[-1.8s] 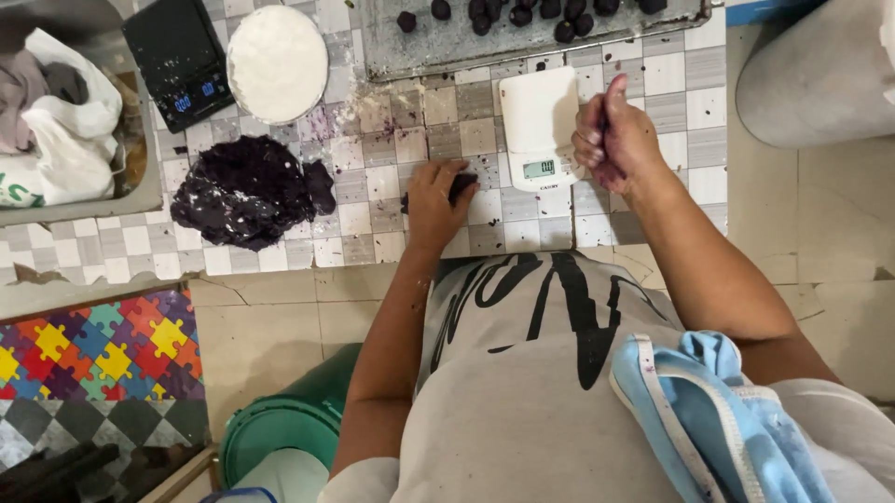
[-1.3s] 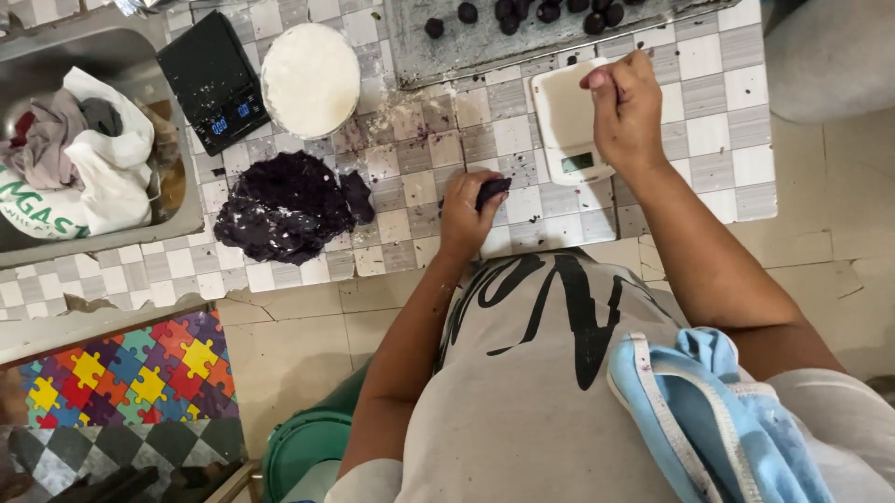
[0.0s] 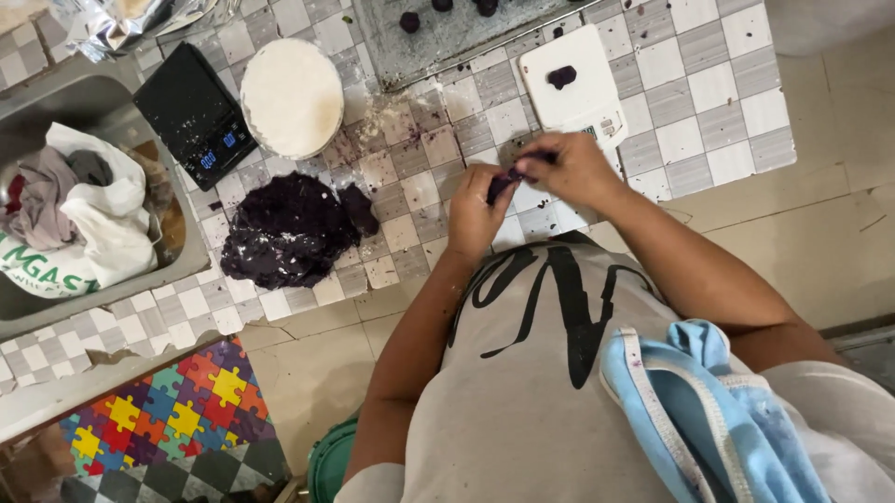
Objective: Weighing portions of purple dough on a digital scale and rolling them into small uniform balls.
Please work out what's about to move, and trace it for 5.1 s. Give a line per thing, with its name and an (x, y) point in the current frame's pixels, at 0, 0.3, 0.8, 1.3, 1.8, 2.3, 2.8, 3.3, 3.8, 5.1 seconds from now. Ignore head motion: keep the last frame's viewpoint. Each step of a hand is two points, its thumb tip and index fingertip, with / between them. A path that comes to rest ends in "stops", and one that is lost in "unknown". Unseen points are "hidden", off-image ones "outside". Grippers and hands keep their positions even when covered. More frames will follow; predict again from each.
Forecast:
purple dough log: (503, 180) (515, 189) (515, 189) (495, 192) (487, 193) (528, 162) (508, 190) (508, 190) (508, 190) (492, 195)
small purple dough ball: hidden (599, 114) (579, 95) (558, 75) (558, 75) (558, 75) (558, 75) (480, 147) (514, 102) hidden
small purple dough ball: hidden hidden hidden hidden hidden (562, 147) (592, 83) (583, 78) (582, 81) (553, 95)
left hand: (512, 181)/(500, 171) (527, 182)/(494, 128) (494, 121)/(545, 41) (465, 112)/(538, 83) (518, 189)/(506, 182) (549, 167)/(537, 158) (526, 167)/(508, 165) (510, 152)/(494, 140) (519, 118)/(504, 98) (500, 196)/(490, 183)
right hand: (525, 159)/(521, 153) (596, 100)/(582, 93) (567, 48)/outside (558, 41)/outside (650, 54)/(652, 33) (558, 142)/(550, 129) (573, 93)/(568, 71) (501, 132)/(488, 124) (575, 89)/(569, 62) (544, 109)/(551, 80)

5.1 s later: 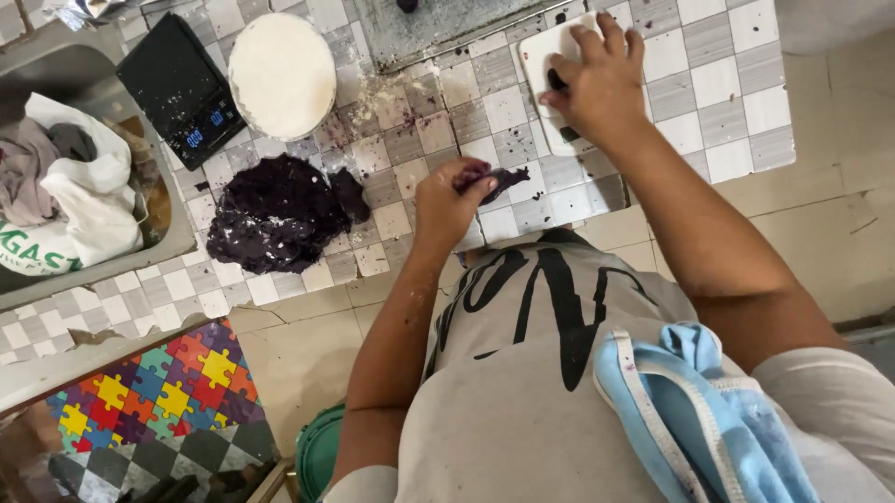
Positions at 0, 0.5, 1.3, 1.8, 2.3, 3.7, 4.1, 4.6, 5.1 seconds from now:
purple dough log: (489, 182) (496, 169) (476, 191) (476, 191) (476, 191) (506, 177) (492, 184) (464, 198) (464, 198)
small purple dough ball: (557, 80) (589, 59) (589, 59) hidden hidden hidden hidden hidden hidden
small purple dough ball: hidden (530, 160) (599, 73) (581, 55) (581, 55) hidden hidden hidden hidden
small purple dough ball: hidden hidden hidden hidden hidden (567, 73) (567, 73) (570, 104) (559, 136)
left hand: (498, 184)/(489, 169) (503, 175)/(492, 160) (480, 146)/(463, 115) (459, 147)/(507, 138) (405, 123)/(437, 41) (482, 183)/(488, 185) (508, 187)/(498, 175) (526, 162)/(528, 142) (559, 139)/(555, 138)
right hand: (547, 95)/(556, 64) (496, 169)/(492, 152) (594, 83)/(595, 43) (466, 168)/(485, 76) unknown

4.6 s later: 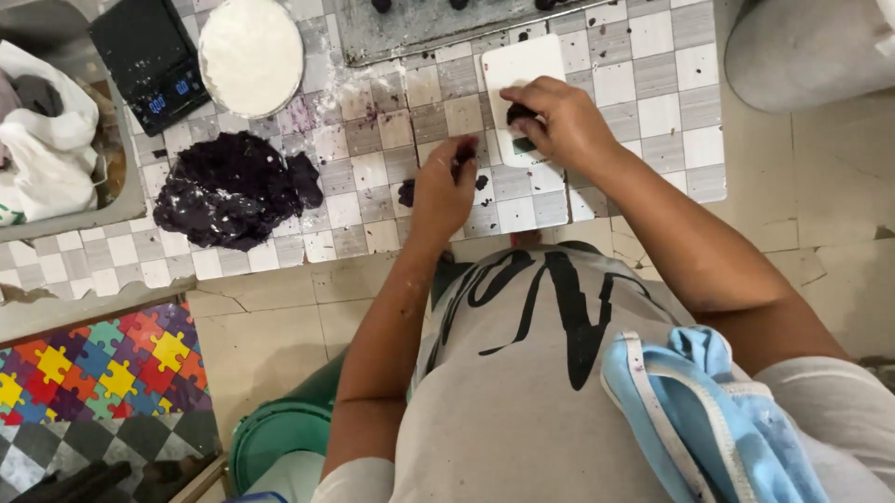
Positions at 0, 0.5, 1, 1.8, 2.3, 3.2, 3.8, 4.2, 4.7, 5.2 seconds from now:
purple dough log: (411, 193) (411, 193) (419, 190) (415, 182) (457, 184) stops
small purple dough ball: (520, 113) (506, 142) (528, 82) (507, 117) (534, 92) (521, 103) (435, 110) (434, 35) hidden hidden
left hand: (474, 163)/(479, 145) (505, 144)/(504, 144) (467, 179)/(485, 166) (498, 128)/(500, 114) (452, 189)/(453, 169) (424, 138)/(422, 99) (406, 106)/(421, 41) (305, 25)/outside (244, 55)/(247, 51) (433, 109)/(443, 98)
right hand: (516, 124)/(503, 100) (508, 150)/(498, 125) (558, 77)/(548, 50) (498, 135)/(497, 104) (537, 103)/(512, 74) (501, 101)/(498, 88) (374, 129)/(401, 47) outside outside (378, 128)/(386, 100)

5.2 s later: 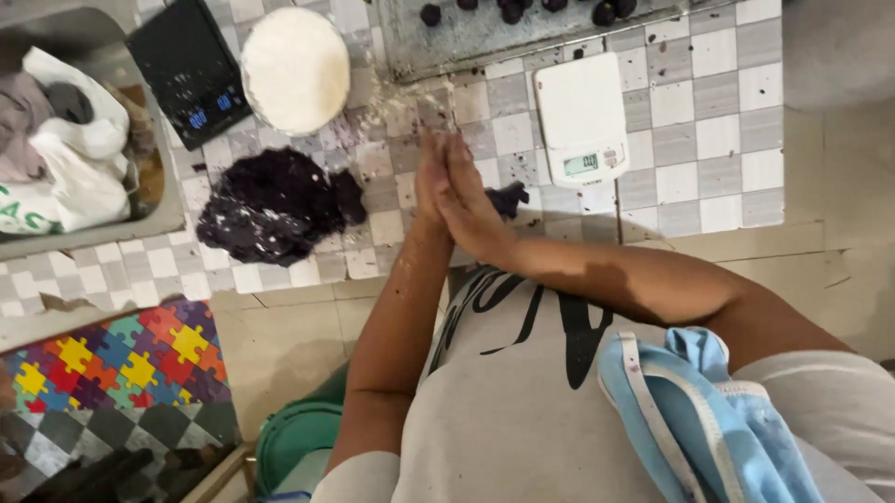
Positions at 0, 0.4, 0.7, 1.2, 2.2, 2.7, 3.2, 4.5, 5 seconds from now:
purple dough log: (503, 200) (503, 200) (457, 215) (452, 182) (438, 95) (475, 147) (497, 173) (473, 201) (472, 200)
small purple dough ball: hidden hidden hidden hidden hidden hidden hidden (592, 153) (560, 160)
left hand: (504, 145)/(506, 127) (453, 159)/(478, 134) (448, 217)/(417, 194) (454, 203)/(421, 169) (404, 108)/(431, 75) (463, 145)/(472, 132) (489, 179)/(494, 164) (504, 200)/(504, 195) (548, 187)/(526, 180)
right hand: (442, 160)/(444, 126) (436, 201)/(421, 138) (467, 253)/(448, 201) (459, 242)/(437, 196) (522, 195)/(538, 136) (538, 217)/(543, 166) (570, 219)/(573, 170) (592, 132)/(579, 136) (565, 157)/(543, 153)

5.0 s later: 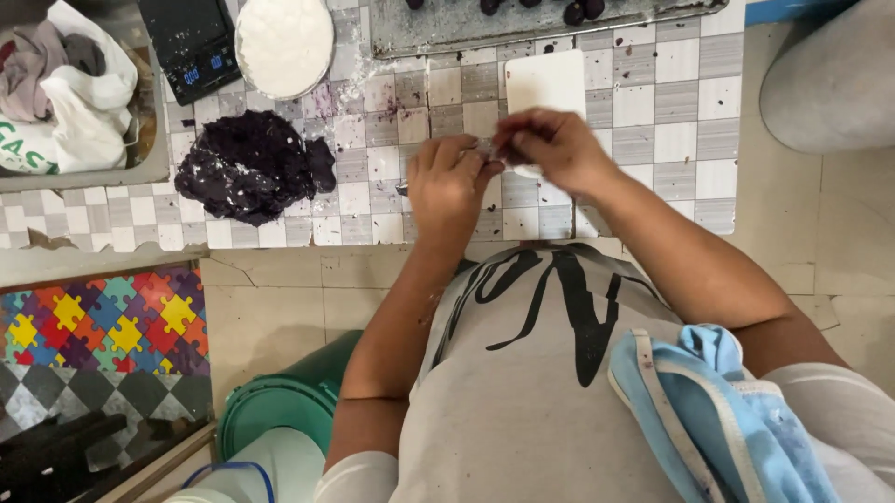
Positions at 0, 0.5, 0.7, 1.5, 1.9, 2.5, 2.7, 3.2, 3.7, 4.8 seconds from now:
purple dough log: (436, 176) (452, 173) (450, 177) (449, 180) (438, 175) (451, 166) (452, 164) (439, 176) (442, 188) (432, 183)
small purple dough ball: (515, 140) (520, 99) (520, 99) (520, 99) (520, 99) (519, 99) (493, 108) (535, 75) stops
left hand: (502, 165)/(481, 155) (464, 187)/(450, 176) (451, 184)/(446, 177) (459, 174)/(459, 175) (497, 151)/(484, 150) (466, 161)/(464, 151) (472, 157)/(467, 154) (484, 163)/(478, 159) (433, 190)/(438, 179) (479, 194)/(481, 194)
right hand: (519, 137)/(499, 132) (454, 184)/(453, 150) (442, 189)/(444, 170) (566, 101)/(553, 103) (500, 143)/(488, 127) (517, 115)/(518, 82) (490, 122)/(488, 111) (499, 147)/(491, 144) (609, 17)/(583, 77) (483, 205)/(486, 192)

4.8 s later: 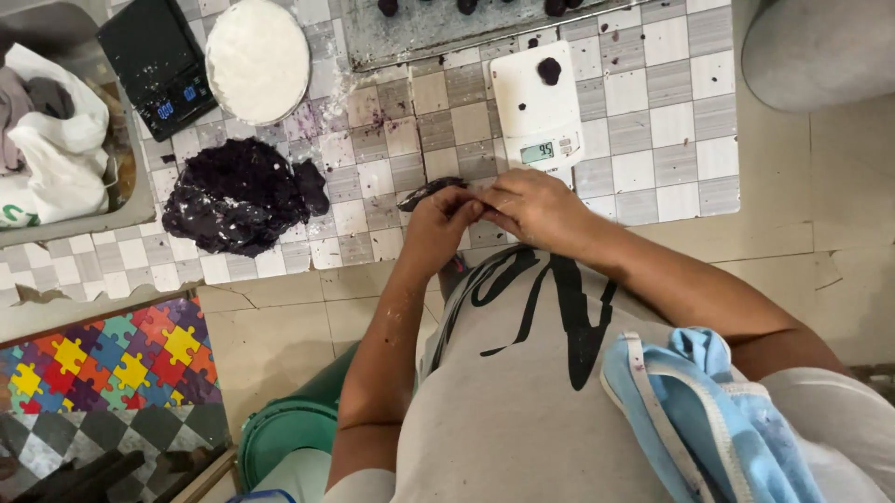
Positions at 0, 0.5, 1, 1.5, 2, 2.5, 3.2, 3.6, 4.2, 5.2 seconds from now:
purple dough log: (431, 191) (431, 191) (435, 151) (413, 196) (413, 196) (413, 196) (413, 196) (413, 196) (404, 129) (454, 179)
small purple dough ball: hidden (637, 150) (571, 128) (519, 109) (519, 109) (519, 109) (511, 116) (505, 121) hidden hidden
left hand: (479, 200)/(481, 199) (522, 124)/(506, 107) (443, 163)/(446, 147) (433, 173)/(414, 162) (447, 110)/(463, 115) (206, 110)/(283, 23) (446, 98)/(529, 85) (419, 125)/(462, 57) (439, 126)/(405, 84) (455, 190)/(448, 169)
right hand: (484, 211)/(485, 197) (638, 108)/(629, 109) (545, 129)/(504, 105) (540, 84)/(521, 51) (384, 208)/(400, 112) (484, 36)/outside (420, 275)/(380, 209) (530, 98)/(505, 34) (534, 24)/outside (441, 188)/(445, 166)

